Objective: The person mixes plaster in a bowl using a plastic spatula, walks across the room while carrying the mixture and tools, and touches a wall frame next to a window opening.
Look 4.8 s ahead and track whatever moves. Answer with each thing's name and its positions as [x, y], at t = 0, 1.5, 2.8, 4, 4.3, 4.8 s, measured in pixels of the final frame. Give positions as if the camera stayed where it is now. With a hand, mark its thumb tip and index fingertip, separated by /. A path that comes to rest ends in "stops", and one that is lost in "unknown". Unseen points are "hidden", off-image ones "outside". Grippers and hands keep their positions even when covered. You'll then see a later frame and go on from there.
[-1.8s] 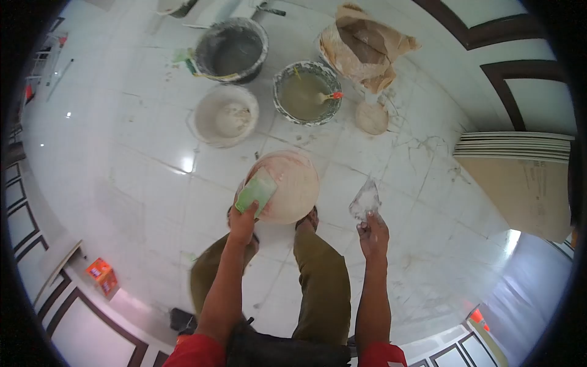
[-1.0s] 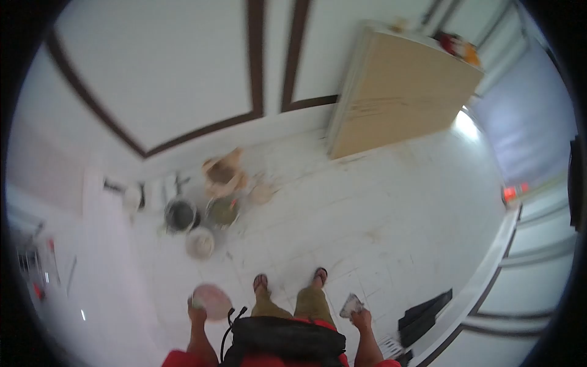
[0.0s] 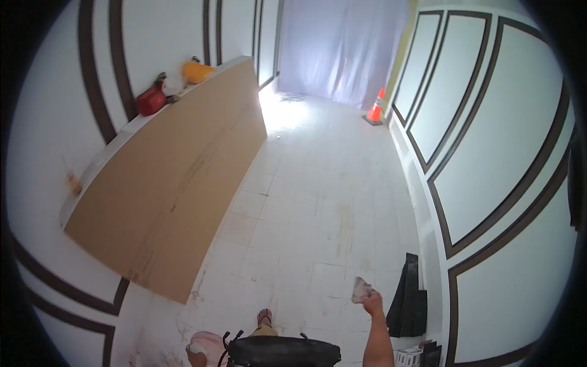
pink bowl of plaster: [209, 349] [272, 125] hidden [331, 60] [333, 63] [320, 58]
green plastic spatula: [196, 349] [265, 123] hidden [330, 59] [333, 62] [319, 56]
plaster-stained metal scraper: [361, 290] [361, 180] hidden [346, 77] [345, 74] hidden
pale lavender hanging curtain panel: [312, 50] [312, 50] [312, 50] [312, 50] [325, 48] [306, 43]
left hand: [200, 346]/[188, 337] [267, 124]/[261, 121] unknown
right hand: [362, 296]/[365, 291] [356, 177]/[355, 182] unknown

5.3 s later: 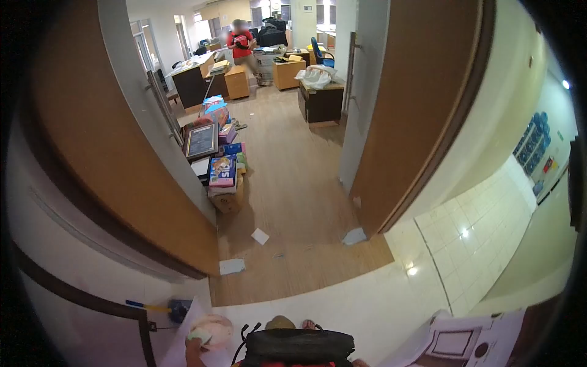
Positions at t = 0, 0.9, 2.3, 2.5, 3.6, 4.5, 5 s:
pink bowl of plaster: [210, 334] [248, 145] [259, 70] [262, 64] [302, 46] [334, 47] [344, 44]
green plastic spatula: [199, 335] [242, 151] [254, 71] [258, 65] [297, 46] [331, 47] [341, 44]
plaster-stained metal scraper: hidden [341, 185] [289, 69] [285, 61] [314, 54] [352, 57] [358, 52]
left hand: [205, 338]/[201, 335] [246, 148]/[243, 150] [255, 71]/[254, 72] [258, 64]/[257, 66] [296, 46]/[297, 47] [331, 47]/[331, 48] [341, 44]/[341, 45]
right hand: [356, 351]/[357, 355] [331, 178]/[337, 183] [289, 69]/[291, 72] [285, 61]/[285, 63] [313, 54]/[312, 56] [351, 56]/[350, 58] [358, 51]/[358, 53]

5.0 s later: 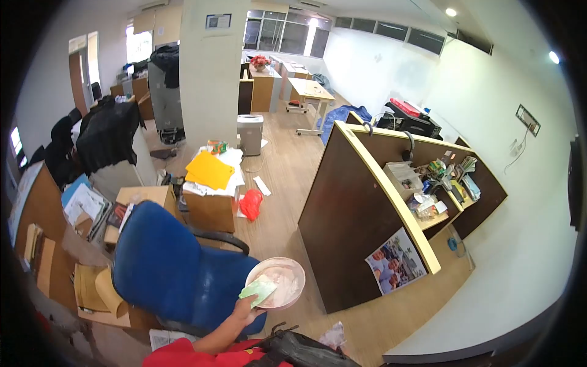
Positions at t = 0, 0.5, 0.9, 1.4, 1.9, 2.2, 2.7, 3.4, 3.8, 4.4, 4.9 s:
pink bowl of plaster: [276, 284] [274, 217] [261, 183] [248, 135] [271, 112] [286, 102] [315, 90] [331, 95] [343, 84] [337, 83] [330, 76]
green plastic spatula: [259, 290] [264, 227] [254, 190] [243, 139] [267, 114] [281, 103] [310, 89] [327, 94] [339, 84] [336, 83] [328, 76]
plaster-stained metal scraper: [333, 337] [320, 246] [285, 203] [294, 162] [307, 130] [320, 137] [331, 120] [351, 116] [356, 108] [362, 99] hidden
left hand: [256, 298]/[258, 291] [266, 231]/[265, 227] [256, 190]/[255, 192] [244, 139]/[242, 142] [270, 112]/[267, 116] [283, 102]/[282, 105] [309, 88]/[310, 90] [327, 93]/[326, 95] [339, 83]/[339, 85] [337, 82]/[335, 84] [329, 75]/[328, 77]
right hand: [331, 341]/[329, 344] [322, 250]/[324, 254] [288, 202]/[289, 207] [294, 164]/[293, 167] [308, 131]/[310, 134] [319, 137]/[321, 141] [330, 119]/[329, 122] [351, 115]/[352, 118] [353, 119]/[355, 121] [362, 98]/[363, 100] [348, 94]/[350, 96]

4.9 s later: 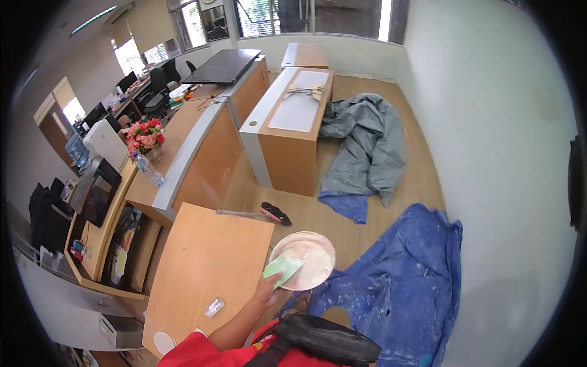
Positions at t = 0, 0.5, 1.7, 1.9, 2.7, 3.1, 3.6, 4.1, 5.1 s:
pink bowl of plaster: [303, 261] [348, 202] [438, 107] [433, 103] [405, 67] [389, 61] [369, 50] [346, 39] [316, 34]
green plastic spatula: [283, 269] [333, 208] [431, 108] [429, 106] [404, 69] [389, 63] [372, 52] [348, 40] [319, 34]
plaster-stained metal scraper: hidden hidden hidden hidden hidden hidden [392, 56] [369, 45] [327, 30]
left hand: [281, 273]/[284, 267] [332, 211]/[331, 211] [432, 108]/[430, 110] [430, 105]/[427, 107] [406, 69]/[403, 71] [392, 63]/[389, 65] [373, 50]/[370, 53] [350, 39]/[348, 42] [321, 33]/[319, 35]
right hand: [363, 337]/[374, 334] [402, 253]/[407, 255] [459, 144]/[461, 148] [457, 132]/[460, 136] [437, 94]/[439, 97] [424, 84]/[426, 86] [392, 57]/[392, 58] [384, 57]/[385, 59] [328, 29]/[328, 30]

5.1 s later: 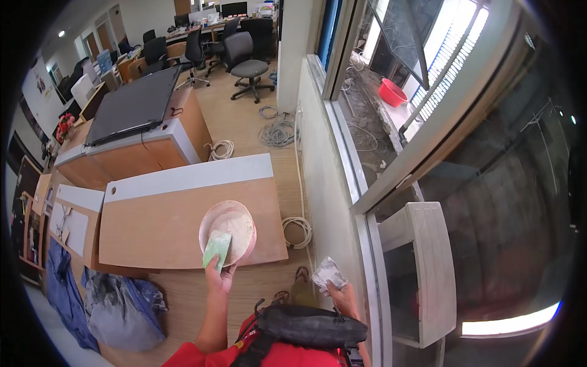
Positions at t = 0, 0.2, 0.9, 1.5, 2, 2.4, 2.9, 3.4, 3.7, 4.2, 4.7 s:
pink bowl of plaster: [227, 234] [234, 216] [251, 172] [262, 106] [248, 98] [237, 106] [247, 79] [282, 61] [303, 55] [313, 54] [315, 57]
green plastic spatula: [217, 249] [226, 232] [245, 186] [256, 111] [242, 102] [234, 110] [240, 79] [273, 58] [294, 53] [304, 51] [306, 55]
plaster-stained metal scraper: [328, 275] [330, 251] [325, 212] [315, 135] [302, 100] [287, 100] [294, 98] [295, 91] [302, 81] [318, 65] [316, 66]
left hand: [216, 255]/[217, 249] [226, 237]/[226, 231] [246, 190]/[247, 188] [257, 111]/[256, 114] [243, 101]/[241, 105] [236, 108]/[234, 113] [241, 77]/[239, 81] [272, 58]/[272, 60] [293, 53]/[294, 55] [303, 50]/[304, 51] [305, 53]/[306, 56]
right hand: [328, 283]/[325, 281] [331, 259]/[327, 259] [326, 216]/[323, 220] [316, 137]/[315, 142] [300, 101]/[299, 105] [288, 98]/[289, 103] [292, 97]/[292, 101] [293, 91]/[292, 93] [299, 81]/[298, 83] [317, 65]/[318, 66] [315, 65]/[315, 67]

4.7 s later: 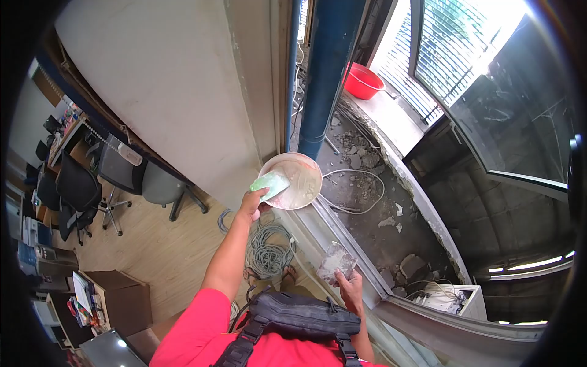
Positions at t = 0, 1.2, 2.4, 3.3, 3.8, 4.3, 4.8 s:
pink bowl of plaster: [291, 181] [230, 306] outside stops
green plastic spatula: [270, 185] [221, 321] outside outside outside stops
plaster-stained metal scraper: [337, 263] [263, 258] outside outside outside outside outside
left hand: [267, 188]/[269, 186] [224, 328]/[218, 323] outside outside outside stops
right hand: [337, 270]/[335, 269] [271, 261]/[266, 253] outside outside outside outside outside

